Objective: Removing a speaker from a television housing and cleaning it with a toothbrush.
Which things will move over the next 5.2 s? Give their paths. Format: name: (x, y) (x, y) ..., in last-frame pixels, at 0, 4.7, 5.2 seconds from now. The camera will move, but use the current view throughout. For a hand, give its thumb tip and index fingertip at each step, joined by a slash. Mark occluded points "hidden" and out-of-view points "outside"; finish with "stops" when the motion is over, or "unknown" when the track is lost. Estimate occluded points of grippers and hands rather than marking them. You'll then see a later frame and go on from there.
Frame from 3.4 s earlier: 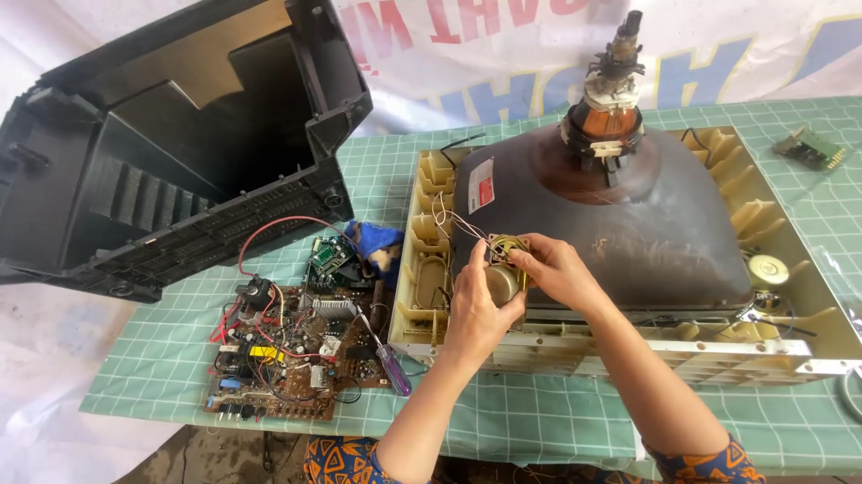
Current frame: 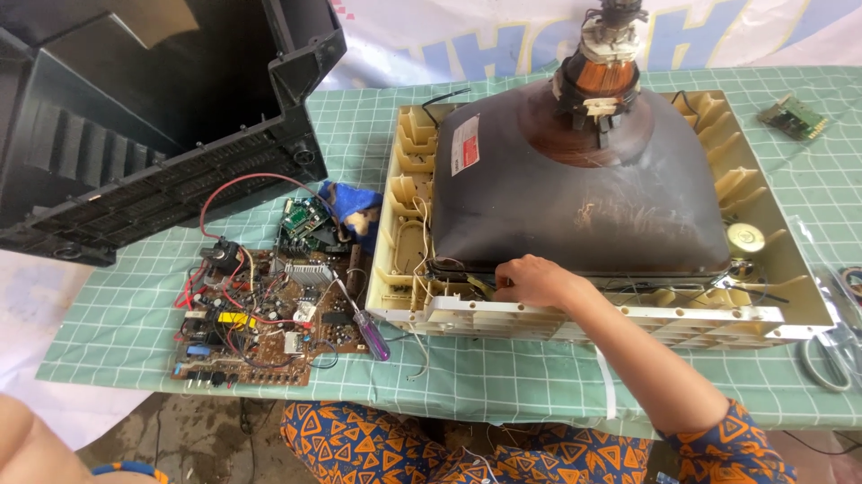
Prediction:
right hand: (497, 294)/(507, 295) (834, 423)/(825, 385) unknown

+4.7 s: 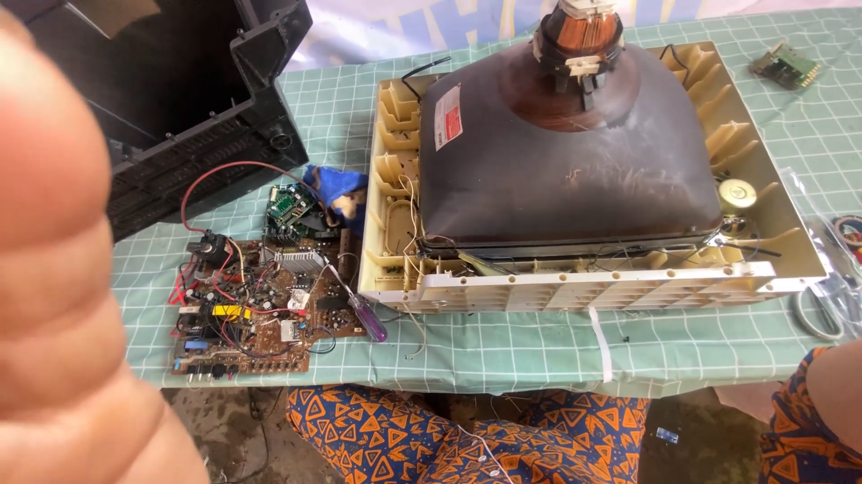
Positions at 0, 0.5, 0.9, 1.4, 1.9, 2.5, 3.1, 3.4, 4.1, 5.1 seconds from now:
oval speaker with brass-coloured frame: (482, 265) (482, 265) (482, 265) (473, 252) (472, 232) (471, 202) (494, 196) (499, 205) (481, 200) (485, 189)

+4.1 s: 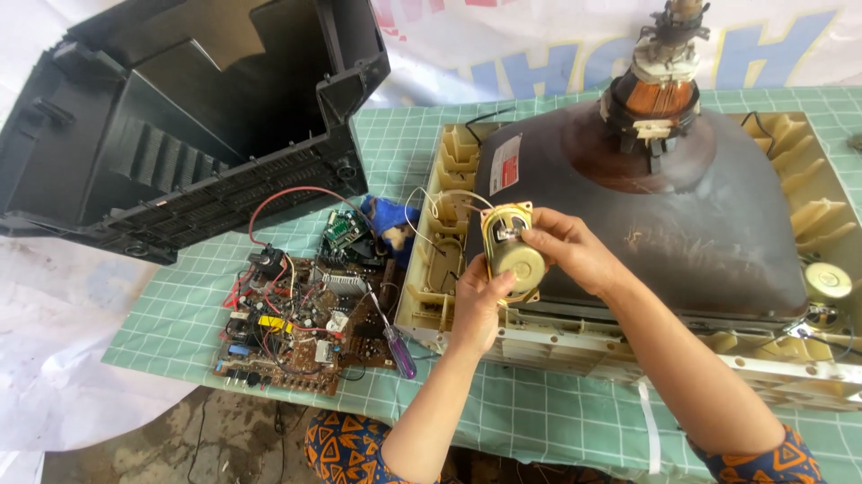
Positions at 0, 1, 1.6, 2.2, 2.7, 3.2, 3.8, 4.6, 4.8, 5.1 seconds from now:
oval speaker with brass-coloured frame: (513, 253) (518, 242) (536, 244) (517, 250) (518, 250) (522, 251) (524, 249) (512, 258) (472, 237) (460, 243)
left hand: (517, 272)/(510, 254) (502, 273)/(508, 248) (515, 270)/(500, 234) (511, 266)/(508, 250) (499, 267)/(498, 245) (506, 270)/(503, 239) (505, 271)/(502, 240) (488, 251)/(497, 243) (459, 233)/(458, 234) (460, 238)/(455, 230)
right hand: (524, 230)/(513, 226) (522, 240)/(522, 196) (550, 214)/(522, 190) (540, 208)/(514, 226) (548, 208)/(529, 237) (557, 212)/(536, 231) (519, 233)/(516, 238) (511, 225)/(504, 237) (503, 234)/(496, 226) (488, 256)/(487, 238)

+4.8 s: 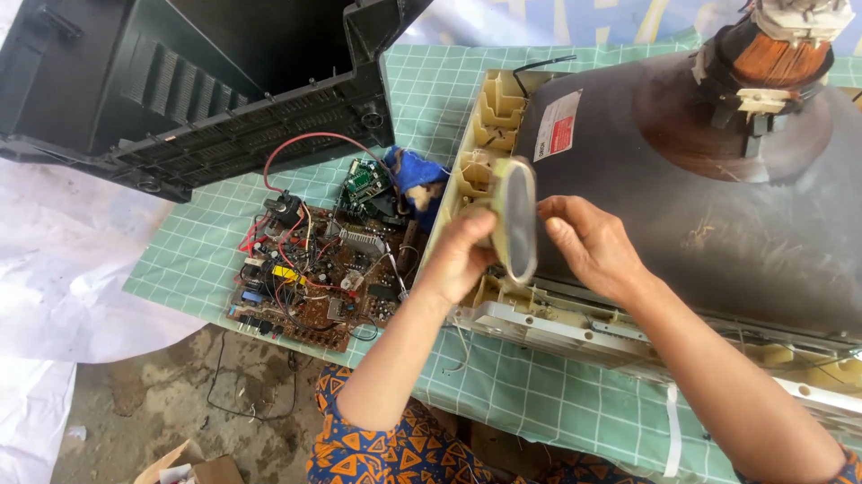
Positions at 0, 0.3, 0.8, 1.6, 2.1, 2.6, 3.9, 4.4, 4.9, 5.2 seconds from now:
oval speaker with brass-coloured frame: (513, 221) (499, 226) (522, 240) (537, 246) (536, 245) (546, 250) (539, 245) (540, 247) (534, 251) (538, 234)
left hand: (499, 215)/(497, 215) (500, 221)/(492, 208) (546, 269)/(503, 219) (551, 279)/(511, 224) (547, 277)/(512, 229) (555, 278)/(527, 232) (559, 273)/(510, 223) (561, 274)/(515, 226) (549, 276)/(511, 229) (518, 227)/(511, 208)
right hand: (553, 222)/(544, 210) (531, 245)/(531, 222) (544, 230)/(552, 255) (568, 245)/(583, 254) (802, 366)/(802, 357) outside unknown

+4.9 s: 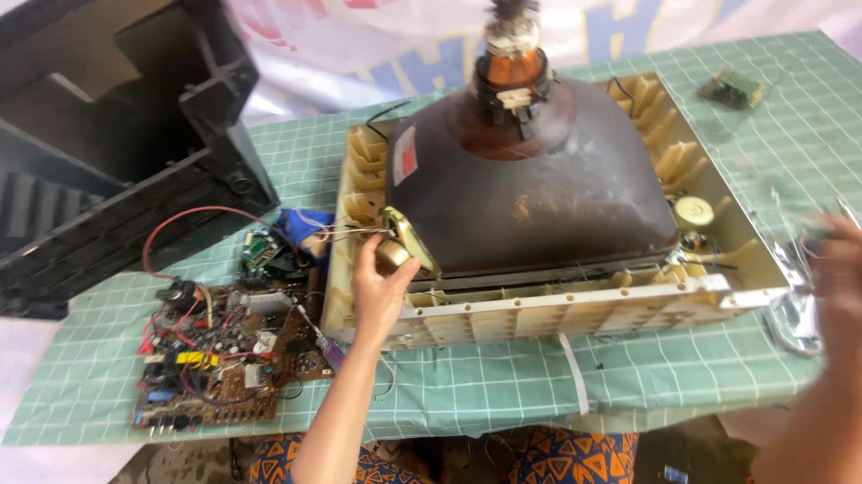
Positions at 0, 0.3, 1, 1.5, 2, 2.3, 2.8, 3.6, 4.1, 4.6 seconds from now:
oval speaker with brass-coloured frame: (404, 246) (402, 231) (387, 240) stops
green and white toothbrush: hidden (477, 203) (432, 193) (442, 218) (440, 204) (443, 213) (442, 199) (438, 235) (436, 224) (440, 212)
left hand: (419, 262)/(383, 235) (380, 227)/(380, 218) (351, 235)/(358, 239) (352, 228)/(362, 224) (360, 230)/(375, 224) (362, 231)/(375, 226) (362, 231)/(378, 225) (339, 241)/(372, 219) stops
right hand: (793, 245)/(789, 224) (541, 223)/(524, 209) (460, 188)/(473, 188) (476, 220)/(471, 212) (472, 210)/(470, 204) (474, 218)/(471, 212) (472, 209)/(469, 200) (466, 230)/(463, 225) (466, 229)/(465, 223) (471, 219)/(469, 211)

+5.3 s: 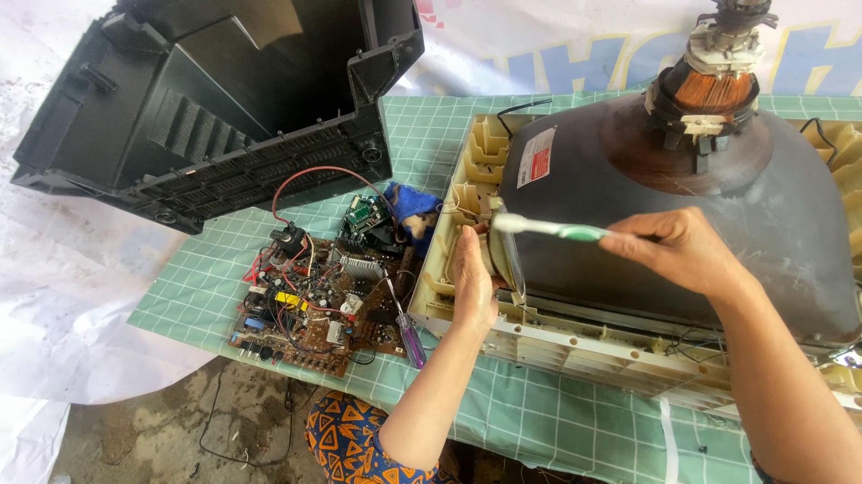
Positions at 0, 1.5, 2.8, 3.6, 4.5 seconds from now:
oval speaker with brass-coloured frame: (502, 251) (502, 252) (490, 250) (482, 247) (505, 244)
green and white toothbrush: (571, 231) (553, 222) (570, 224) (580, 266) (591, 213)
left hand: (466, 231)/(489, 224) (469, 232)/(485, 231) (461, 235)/(472, 220) (452, 230)/(478, 222) (467, 227)/(491, 219)
right hand: (608, 248)/(606, 238) (583, 237)/(584, 236) (607, 241)/(605, 238) (618, 267)/(613, 262) (627, 228)/(627, 228)

